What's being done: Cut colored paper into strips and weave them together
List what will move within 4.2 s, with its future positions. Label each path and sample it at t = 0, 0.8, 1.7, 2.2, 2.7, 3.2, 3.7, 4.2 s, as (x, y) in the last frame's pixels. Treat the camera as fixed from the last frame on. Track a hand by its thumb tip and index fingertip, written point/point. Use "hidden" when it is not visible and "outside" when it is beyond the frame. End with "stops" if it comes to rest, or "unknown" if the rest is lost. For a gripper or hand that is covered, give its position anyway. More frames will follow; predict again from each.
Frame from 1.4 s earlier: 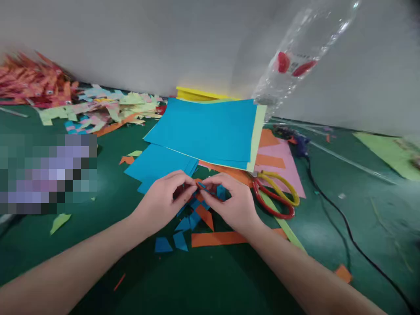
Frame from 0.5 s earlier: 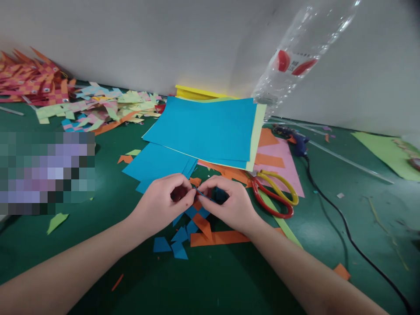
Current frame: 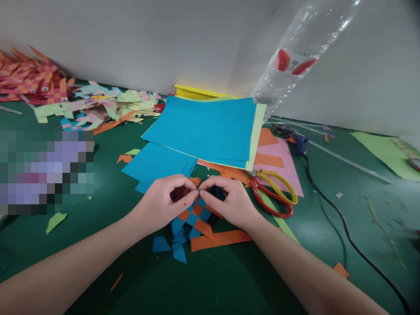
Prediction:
blue and orange woven paper fish: (195, 211) (197, 212) (197, 213) (197, 214) (197, 214) (197, 214) (197, 213) (188, 196)
left hand: (197, 191)/(195, 199) (197, 192)/(197, 200) (197, 192)/(195, 202) (196, 194)/(195, 203) (196, 194)/(195, 204) (196, 194)/(195, 204) (200, 192)/(195, 202) (189, 174)/(185, 184)
right hand: (201, 193)/(199, 196) (202, 194)/(202, 197) (203, 193)/(202, 198) (202, 194)/(201, 199) (202, 196)/(202, 200) (201, 196)/(202, 200) (201, 190)/(198, 196) (219, 175)/(211, 184)

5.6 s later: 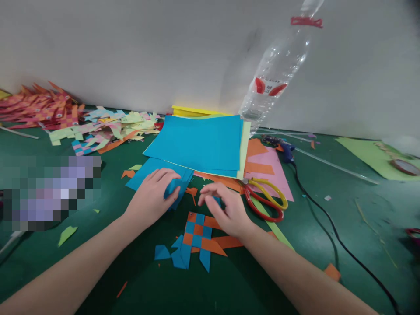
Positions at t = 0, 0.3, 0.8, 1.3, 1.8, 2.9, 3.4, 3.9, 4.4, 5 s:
cut blue paper rectangle: (177, 179) (177, 179) (175, 183) (176, 183) (174, 185) (204, 205) (183, 196) (172, 174) (177, 181) (175, 180)
left hand: (179, 186)/(181, 180) (179, 188)/(176, 174) (177, 188)/(173, 173) (174, 184)/(174, 175) (167, 176)/(170, 173) (181, 191)/(180, 207) (172, 172)/(171, 171) (166, 168)/(164, 180) (187, 190)/(186, 185) (186, 189)/(187, 170)
right hand: (206, 197)/(199, 194) (193, 223)/(188, 220) (206, 188)/(202, 188) (204, 193)/(200, 187) (203, 192)/(199, 185) (213, 210)/(209, 191) (218, 198)/(200, 192) (208, 187)/(205, 178) (212, 183)/(206, 176) (209, 185)/(203, 181)

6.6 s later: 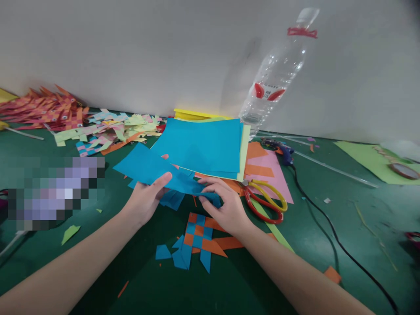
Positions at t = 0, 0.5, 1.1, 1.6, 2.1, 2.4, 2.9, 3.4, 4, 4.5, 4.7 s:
cut blue paper rectangle: (164, 171) (170, 184) (166, 195) stops
stack of blue and pale green sheets: (199, 146) (199, 146) (199, 146) (199, 146) (194, 142) (184, 139) (179, 113) (178, 106) (176, 112) (162, 108) (161, 109)
bunch of lime green sheets: hidden hidden hidden hidden hidden (213, 152) (194, 132) (194, 130) (205, 143) (219, 142) (222, 144)
left hand: (172, 170)/(167, 157) (137, 164)/(123, 146) (184, 193)/(193, 181) (201, 185)/(200, 172) (209, 171)/(209, 158) (197, 156)/(197, 156) (171, 135)/(170, 148) (172, 130)/(173, 143) (160, 124)/(154, 139) (142, 114)/(140, 131) (141, 114)/(139, 131)
right hand: (201, 197)/(200, 197) (205, 199)/(199, 198) (243, 171)/(236, 162) (244, 159)/(244, 176) (239, 151)/(230, 163) (233, 151)/(229, 148) (218, 156)/(215, 152) (186, 141)/(211, 118) (221, 167)/(211, 143) (244, 147)/(237, 144) (249, 148)/(251, 134)

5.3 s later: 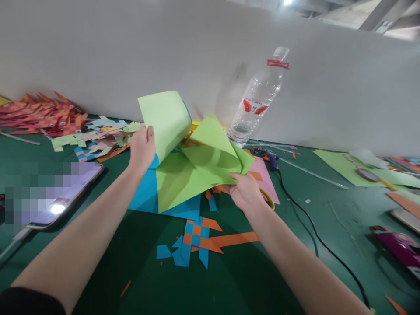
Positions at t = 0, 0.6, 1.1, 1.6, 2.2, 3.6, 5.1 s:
stack of blue and pale green sheets: (165, 121) (161, 146) (161, 146) (161, 146) (161, 146) (218, 153) (221, 137)
bunch of lime green sheets: (205, 164) (204, 151) (204, 139) (194, 143) (175, 152) (178, 149) (177, 148)
red and yellow scissors: (264, 198) (264, 198) (264, 198) (264, 198) (264, 198) (261, 180) (260, 181)

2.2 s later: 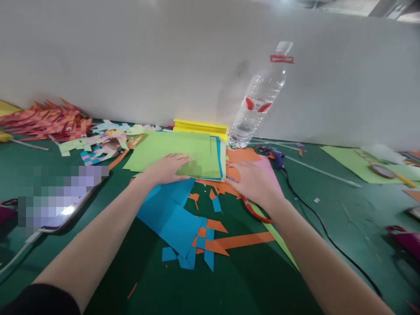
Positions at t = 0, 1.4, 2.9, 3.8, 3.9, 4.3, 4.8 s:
cut blue paper rectangle: (169, 219) (169, 219) (169, 219) (169, 219) (172, 220) (170, 224) (171, 231)
stack of blue and pale green sheets: (219, 157) (224, 153) (225, 137) (224, 150) stops
red and yellow scissors: (255, 205) (268, 180) (266, 181) (269, 184) stops
left hand: (189, 178)/(193, 162) (198, 170)/(199, 162) (208, 156)/(212, 153) (187, 186)/(189, 181) (188, 193)/(191, 189) (178, 191)/(183, 192) (189, 210)/(190, 202)
right hand: (228, 178)/(228, 173) (264, 184)/(270, 177) (264, 183)/(268, 179) (246, 187)/(243, 181) (225, 211)/(223, 202) (202, 225)/(204, 214) (202, 228)/(204, 220)

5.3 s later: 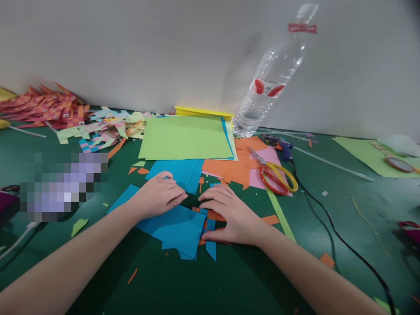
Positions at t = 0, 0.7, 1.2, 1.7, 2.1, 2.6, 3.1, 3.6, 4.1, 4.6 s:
blue and orange woven paper fish: (210, 226) (230, 177) (237, 174) stops
cut blue paper rectangle: (164, 222) (161, 224) (162, 227) (162, 223) (161, 223) (165, 220) (194, 191) (193, 209) (189, 286) (192, 220)
left hand: (187, 195)/(180, 199) (184, 191)/(181, 196) (191, 215)/(180, 208) (189, 198)/(180, 201) (189, 197)/(182, 200) (186, 189)/(182, 194) (194, 208)/(195, 175) (185, 189)/(193, 178) (188, 195)/(193, 191) (188, 197)/(192, 189)
right hand: (202, 243)/(199, 212) (241, 172)/(244, 169) (238, 176)/(233, 169) (222, 192)/(218, 175) (220, 195)/(214, 177) (202, 223)/(199, 215) (225, 184)/(227, 190) (230, 195)/(220, 188) (206, 268)/(201, 232) (203, 225)/(200, 203)

